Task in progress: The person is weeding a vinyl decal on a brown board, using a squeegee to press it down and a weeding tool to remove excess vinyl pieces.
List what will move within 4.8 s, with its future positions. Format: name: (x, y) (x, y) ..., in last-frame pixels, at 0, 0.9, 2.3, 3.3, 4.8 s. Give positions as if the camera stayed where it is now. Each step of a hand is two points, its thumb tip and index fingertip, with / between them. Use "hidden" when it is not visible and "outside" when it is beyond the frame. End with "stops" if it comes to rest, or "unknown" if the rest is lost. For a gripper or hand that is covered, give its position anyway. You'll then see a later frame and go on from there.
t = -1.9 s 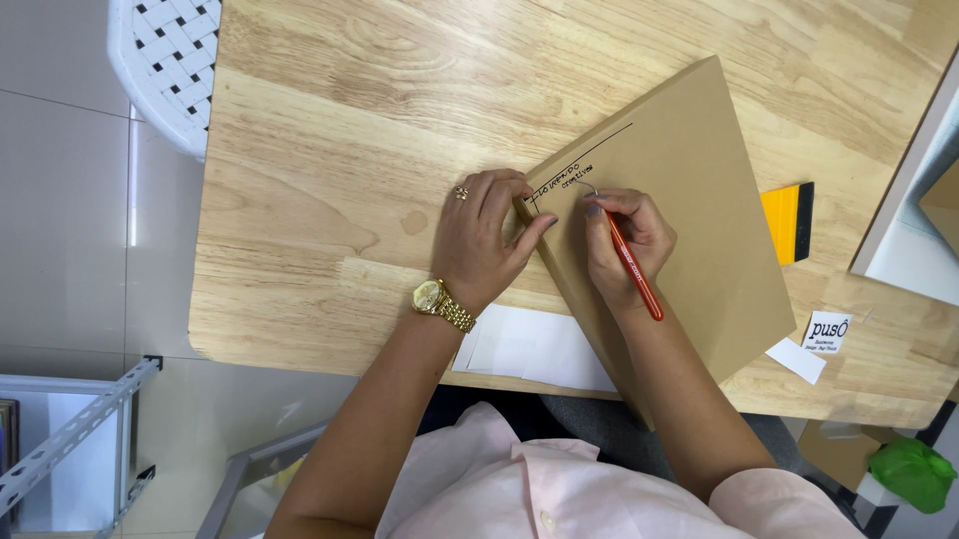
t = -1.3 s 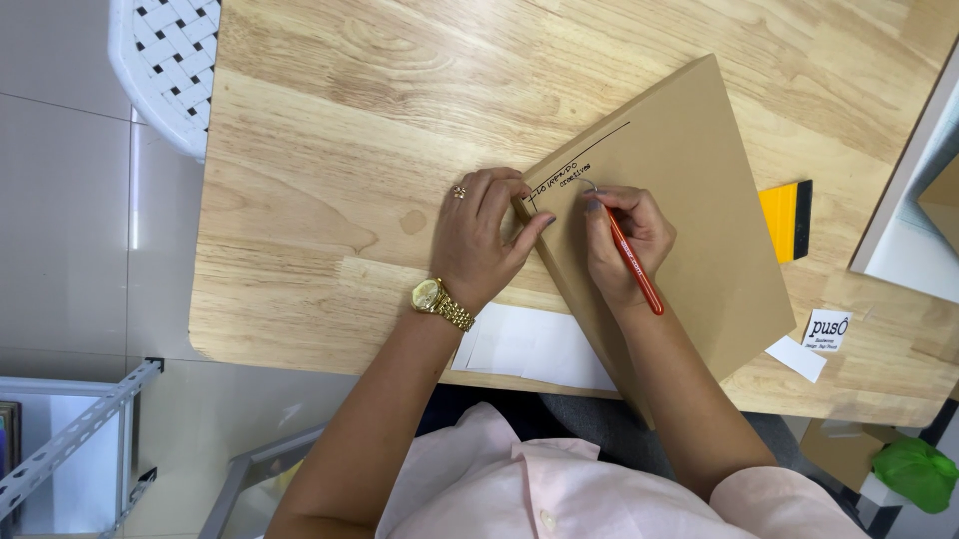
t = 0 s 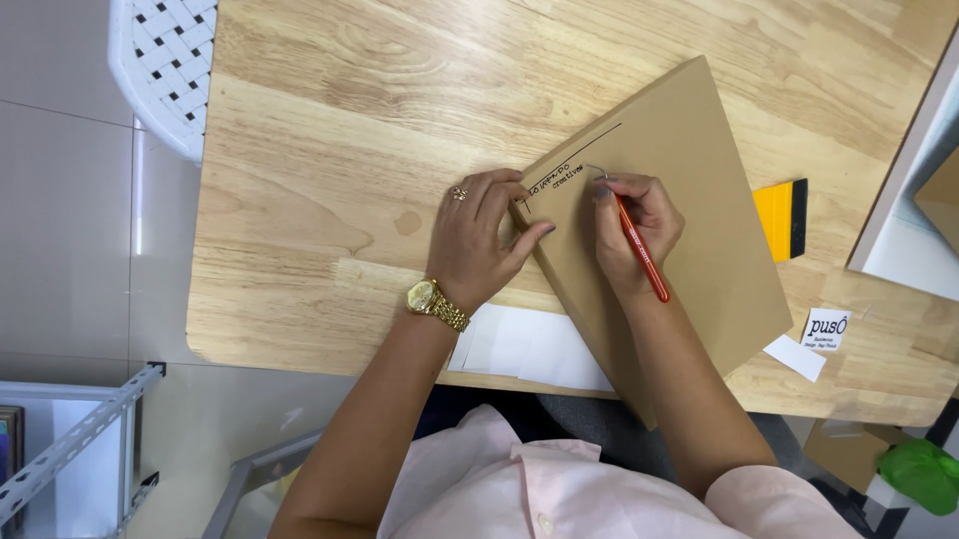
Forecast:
red-handled weeding tool: (640, 246) (639, 247) (645, 244) (629, 273) (654, 242)
left hand: (552, 224)/(524, 202) (553, 223)/(522, 201) (552, 222)/(521, 201) (554, 224)/(543, 205) (553, 216)/(516, 182)
right hand: (605, 189)/(609, 189) (601, 189)/(604, 190) (606, 191)/(610, 193) (578, 222)/(582, 221) (611, 189)/(620, 191)

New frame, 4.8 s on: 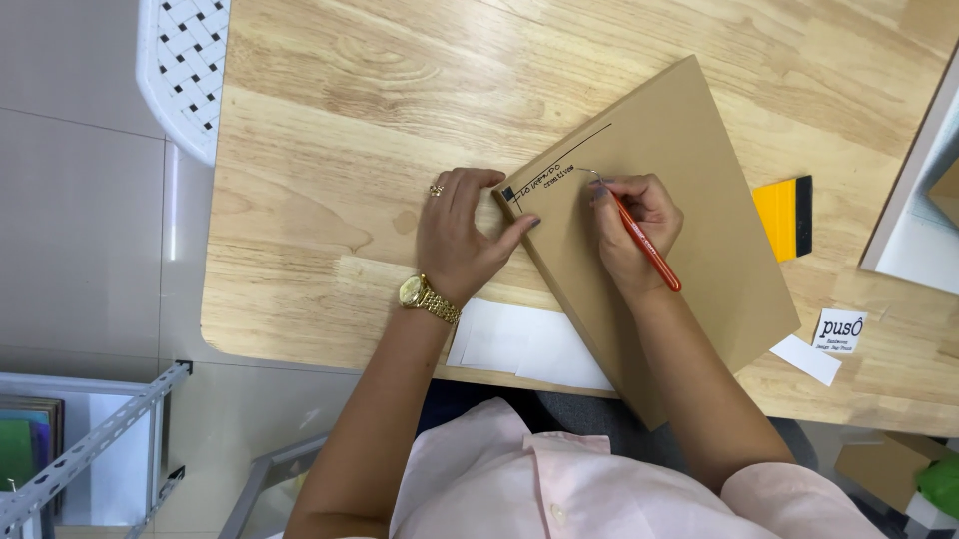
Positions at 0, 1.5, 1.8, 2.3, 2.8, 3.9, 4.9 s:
brown cardboard board: (652, 235) (652, 235) (652, 235) (644, 243) (601, 146) (628, 147) (638, 145)
red-handled weeding tool: (644, 241) (634, 322) (696, 390) (799, 335) (749, 295) (775, 312) (775, 312)
pusô logo vinyl decal: (838, 331) (838, 331) (838, 331) (838, 331) (838, 331) (829, 329) (718, 263)
left hand: (538, 215)/(501, 183) (551, 245)/(547, 242) (574, 286)/(568, 303) (627, 342)/(566, 290) (541, 208)/(485, 158) (508, 182)/(466, 135) (545, 197)/(509, 131)
right hand: (598, 189)/(607, 191) (573, 264)/(580, 263) (631, 317)/(629, 314) (772, 300)/(799, 296) (699, 259)/(745, 255) (840, 328)/(879, 322) (769, 279)/(771, 256)

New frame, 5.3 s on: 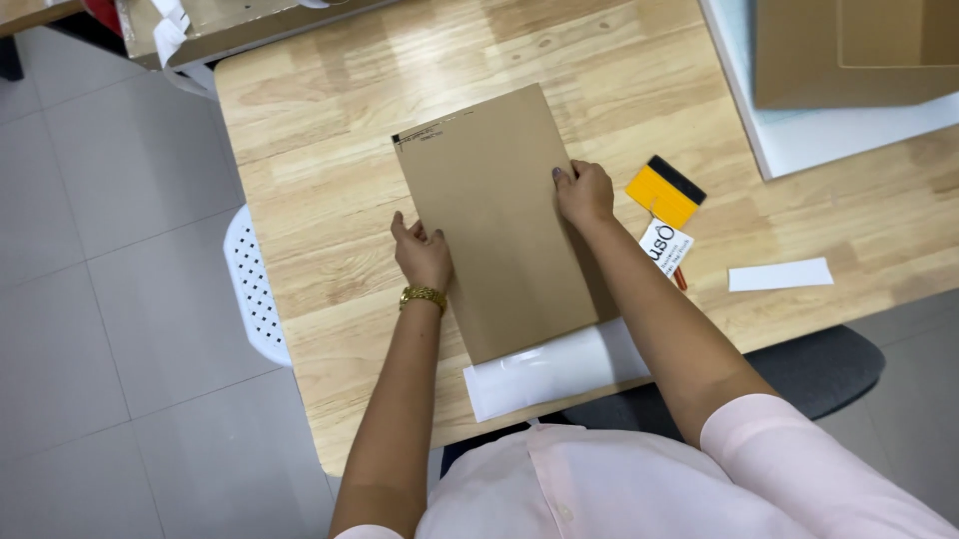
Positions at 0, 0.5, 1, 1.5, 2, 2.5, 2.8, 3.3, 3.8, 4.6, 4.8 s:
brown cardboard board: (502, 225) (495, 207) stops
pusô logo vinyl decal: (664, 247) (664, 247) (660, 256) (601, 254) (555, 257) (554, 252) (552, 264) (523, 290) (543, 297) (538, 301) (536, 306)
left hand: (438, 234)/(398, 215) (430, 215)/(398, 204) (427, 247)/(406, 233) (564, 289)/(568, 273) (525, 299)/(527, 283) (524, 311)/(543, 299) (523, 314)/(536, 304) (527, 311)/(519, 276) (532, 323)/(534, 280) (504, 320)/(526, 288) (500, 322)/(528, 293)
right hand: (554, 173)/(567, 166) (552, 158)/(556, 161) (658, 258)/(686, 225) (627, 275)/(622, 250) (599, 287)/(585, 255) (593, 284)/(577, 256) (594, 287)/(577, 259) (552, 308)/(547, 277) (579, 307)/(576, 284) (595, 281)/(586, 290) (570, 292)/(573, 287)

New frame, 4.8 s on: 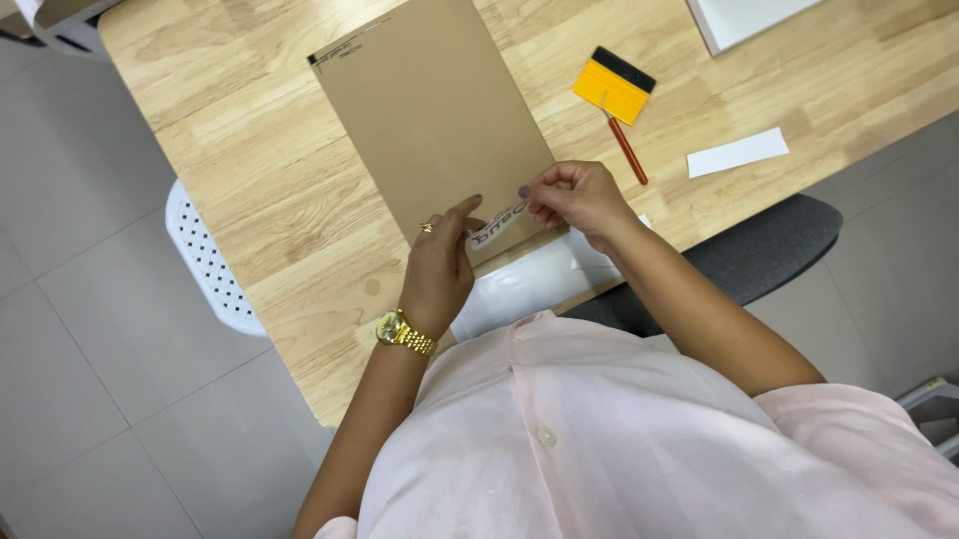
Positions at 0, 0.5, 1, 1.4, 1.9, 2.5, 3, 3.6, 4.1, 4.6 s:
pusô logo vinyl decal: (499, 223) (462, 207) (410, 121) (350, 69) (358, 55) outside outside outside stops
left hand: (458, 235)/(480, 199) (449, 231)/(471, 203) (421, 186)/(413, 164) (408, 149)/(423, 133) (409, 141)/(403, 127) (380, 94)/(380, 92) (382, 92)/(364, 89) (387, 91)/(368, 89) stops
right hand: (526, 195)/(529, 191) (516, 189)/(518, 185) (494, 159)/(494, 120) (457, 127)/(447, 83) (462, 108)/(458, 90) (441, 70)/(437, 62) (444, 64)/(454, 45) (446, 69)/(462, 51) stops

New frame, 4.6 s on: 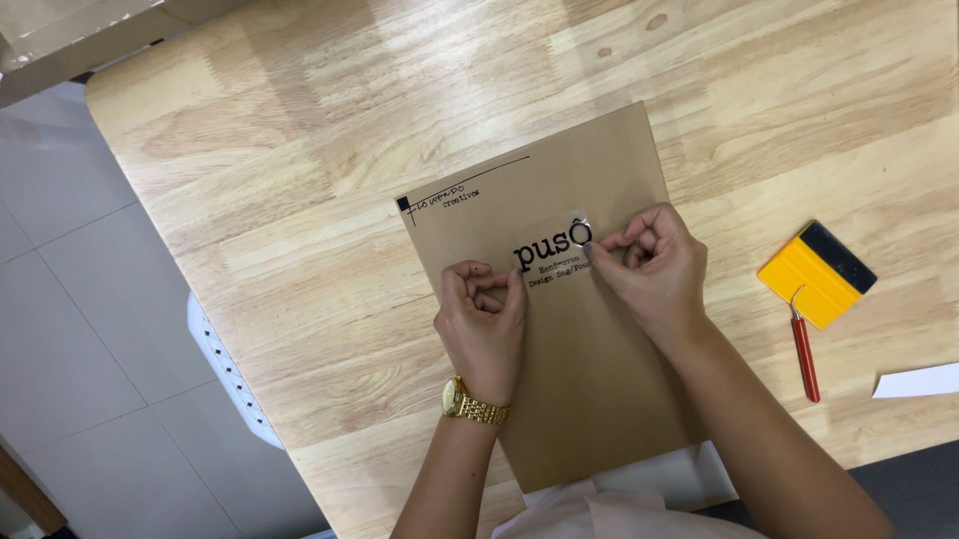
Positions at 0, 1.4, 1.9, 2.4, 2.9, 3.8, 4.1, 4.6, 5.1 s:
brown cardboard board: (563, 296) (563, 296) (563, 296) (563, 296) (565, 301) (556, 274) (553, 273) (545, 283) (544, 336)
pusô logo vinyl decal: (554, 252) (556, 257) (555, 262) (566, 301) (591, 397) stops
left hand: (512, 274)/(486, 274) (512, 273)/(486, 273) (514, 272)/(487, 272) (515, 272)/(486, 272) (487, 392)/(435, 370) (470, 490)/(389, 484) (474, 472)/(398, 465) (474, 465)/(402, 452) (484, 476)/(422, 441)
right hand: (590, 244)/(629, 235) (589, 241)/(627, 233) (590, 240)/(628, 232) (588, 239)/(625, 230) (694, 324)/(714, 298) (714, 387)/(760, 340) (708, 383)/(752, 337) (698, 384)/(737, 333) (653, 396)/(666, 345)

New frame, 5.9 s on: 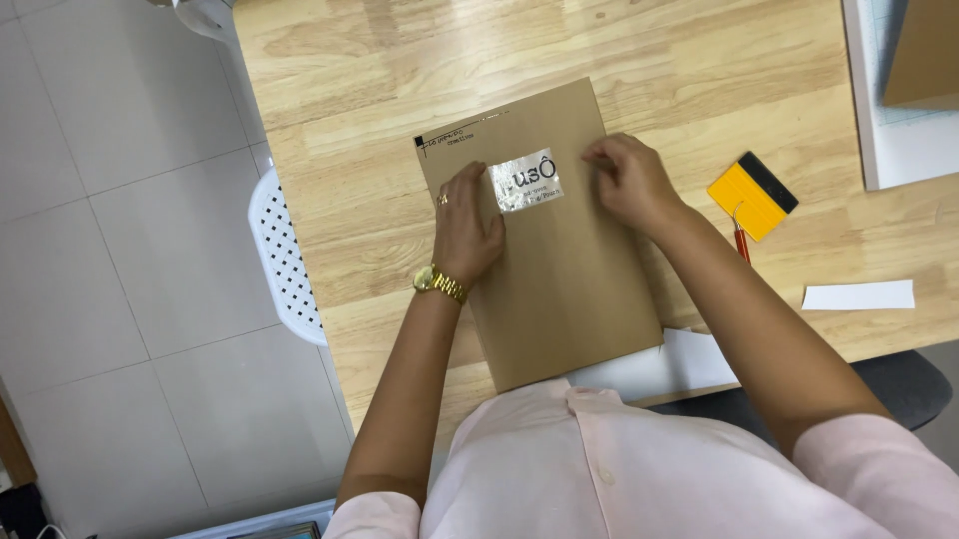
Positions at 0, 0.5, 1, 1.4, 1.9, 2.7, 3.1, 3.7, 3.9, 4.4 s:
left hand: (499, 222)/(484, 166) (504, 218)/(494, 146) (503, 215)/(493, 145) (503, 216)/(494, 145) (503, 217)/(495, 147) (494, 185)/(488, 171) (495, 183)/(491, 182) stops
right hand: (599, 174)/(589, 158) (555, 149)/(543, 148) (558, 154)/(543, 150) (554, 150)/(538, 140) (544, 154)/(521, 152) (546, 158)/(527, 158) (548, 159)/(529, 159) (552, 161)/(534, 158) (566, 152)/(532, 159) (580, 171)/(570, 159)

